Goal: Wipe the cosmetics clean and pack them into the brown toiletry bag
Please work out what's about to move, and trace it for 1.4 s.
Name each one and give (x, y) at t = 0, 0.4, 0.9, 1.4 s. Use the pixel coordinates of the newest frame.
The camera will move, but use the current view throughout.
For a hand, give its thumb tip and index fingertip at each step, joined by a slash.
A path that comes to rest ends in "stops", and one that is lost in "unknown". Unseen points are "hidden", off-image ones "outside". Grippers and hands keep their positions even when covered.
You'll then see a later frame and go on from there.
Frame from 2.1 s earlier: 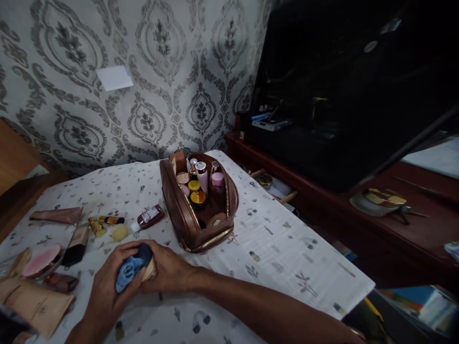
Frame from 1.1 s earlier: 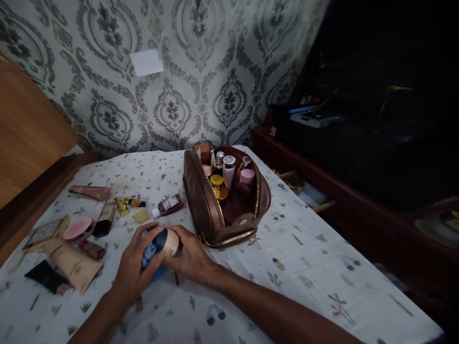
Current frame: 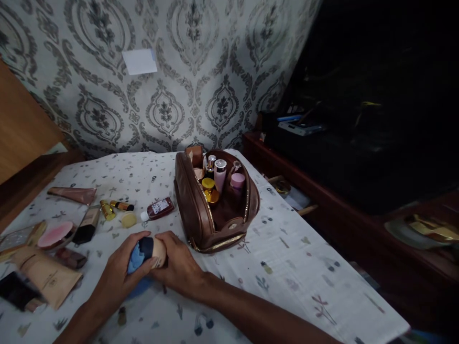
right hand: (146, 270)/(151, 243) (146, 274)/(148, 239) (144, 272)/(148, 234) (148, 266)/(149, 232)

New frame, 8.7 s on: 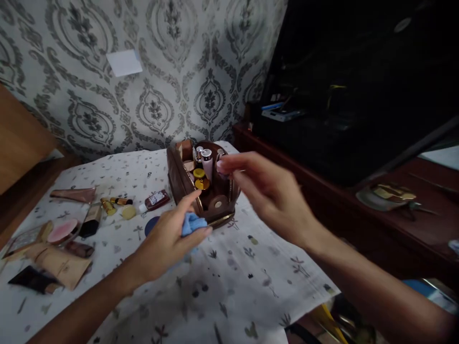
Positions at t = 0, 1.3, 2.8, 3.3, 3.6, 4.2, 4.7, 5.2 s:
blue cleaning cloth: (192, 224) (190, 222) hidden (143, 209) (142, 215) (141, 213) (107, 269) (132, 241)
dark red bottle with white cap: (155, 201) (155, 201) (155, 201) (155, 201) (155, 201) (158, 200) (152, 256) (145, 262)
small jar with black lid: hidden (199, 200) hidden (197, 180) (197, 180) (197, 180) (197, 180) hidden
left hand: (203, 225)/(198, 192) (184, 227)/(205, 212) (192, 231)/(207, 211) (154, 197)/(150, 192) (158, 204)/(153, 198) (157, 202)/(149, 197) (141, 250)/(148, 231) (139, 234)/(138, 213)

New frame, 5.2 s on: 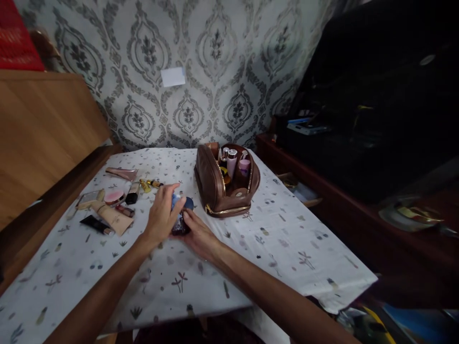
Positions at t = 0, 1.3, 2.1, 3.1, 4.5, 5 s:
blue cleaning cloth: (175, 203) (181, 219) (183, 225) (170, 221) (169, 235) (221, 213)
dark red bottle with white cap: (180, 222) (192, 210) (197, 208) (189, 210) (188, 219) (253, 182)
left hand: (182, 197)/(179, 186) (192, 227)/(180, 198) (187, 231)/(186, 205) (182, 223)/(179, 208) (177, 200)/(180, 217) (224, 181)/(231, 196)
right hand: (181, 211)/(175, 207) (191, 208)/(188, 205) (192, 209)/(192, 197) (198, 204)/(192, 203) (202, 233)/(194, 217) (268, 180)/(268, 171)

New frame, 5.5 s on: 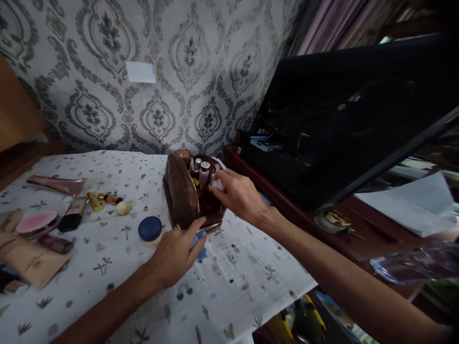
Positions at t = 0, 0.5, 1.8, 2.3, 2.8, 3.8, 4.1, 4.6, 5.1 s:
blue cleaning cloth: (200, 247) (200, 245) (200, 241) (200, 241) (200, 241) (198, 242) (198, 240) (182, 205) (154, 229)
left hand: (203, 236)/(204, 218) (201, 241)/(203, 220) (200, 241)/(204, 219) (199, 243)/(203, 220) (198, 244)/(203, 221) (197, 244)/(202, 222) (197, 242)/(202, 219) (188, 196)/(187, 191) (165, 226)/(161, 217)
right hand: (212, 185)/(211, 182) (207, 189)/(208, 188) (211, 188)/(209, 191) (210, 188)/(208, 191) (212, 202)/(211, 206) (211, 208)/(214, 212) (212, 208)/(215, 212) (213, 206)/(214, 210) (218, 200)/(211, 206)

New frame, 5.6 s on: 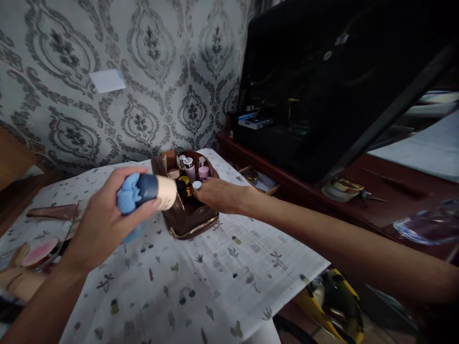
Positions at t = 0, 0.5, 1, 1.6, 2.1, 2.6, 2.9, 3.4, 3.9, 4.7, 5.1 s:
blue cleaning cloth: (129, 195) (176, 183) (173, 187) (192, 193) (167, 213) (174, 263) (174, 262) (174, 260) stops
round beige jar with navy lid: (157, 192) (186, 186) (187, 189) (191, 200) stops
small jar with black lid: (181, 185) (181, 185) (181, 185) (181, 185) (181, 185) (181, 185) (181, 185) (181, 185) (180, 186) (184, 186) (189, 182)
left hand: (156, 197)/(147, 176) (186, 188)/(184, 174) (186, 189)/(185, 177) (190, 199)/(188, 189) (173, 207)/(179, 204) (176, 256)/(183, 253) (178, 255)/(185, 254) (180, 255)/(185, 253) stops
right hand: (207, 197)/(202, 201) (206, 198)/(202, 202) (202, 194)/(202, 199) (203, 195)/(202, 197) (200, 194)/(195, 197) (195, 201)/(191, 201) (196, 203)/(188, 201) (194, 203)/(183, 198) (183, 184)/(178, 187) (183, 190)/(177, 181) (191, 189)/(184, 177)

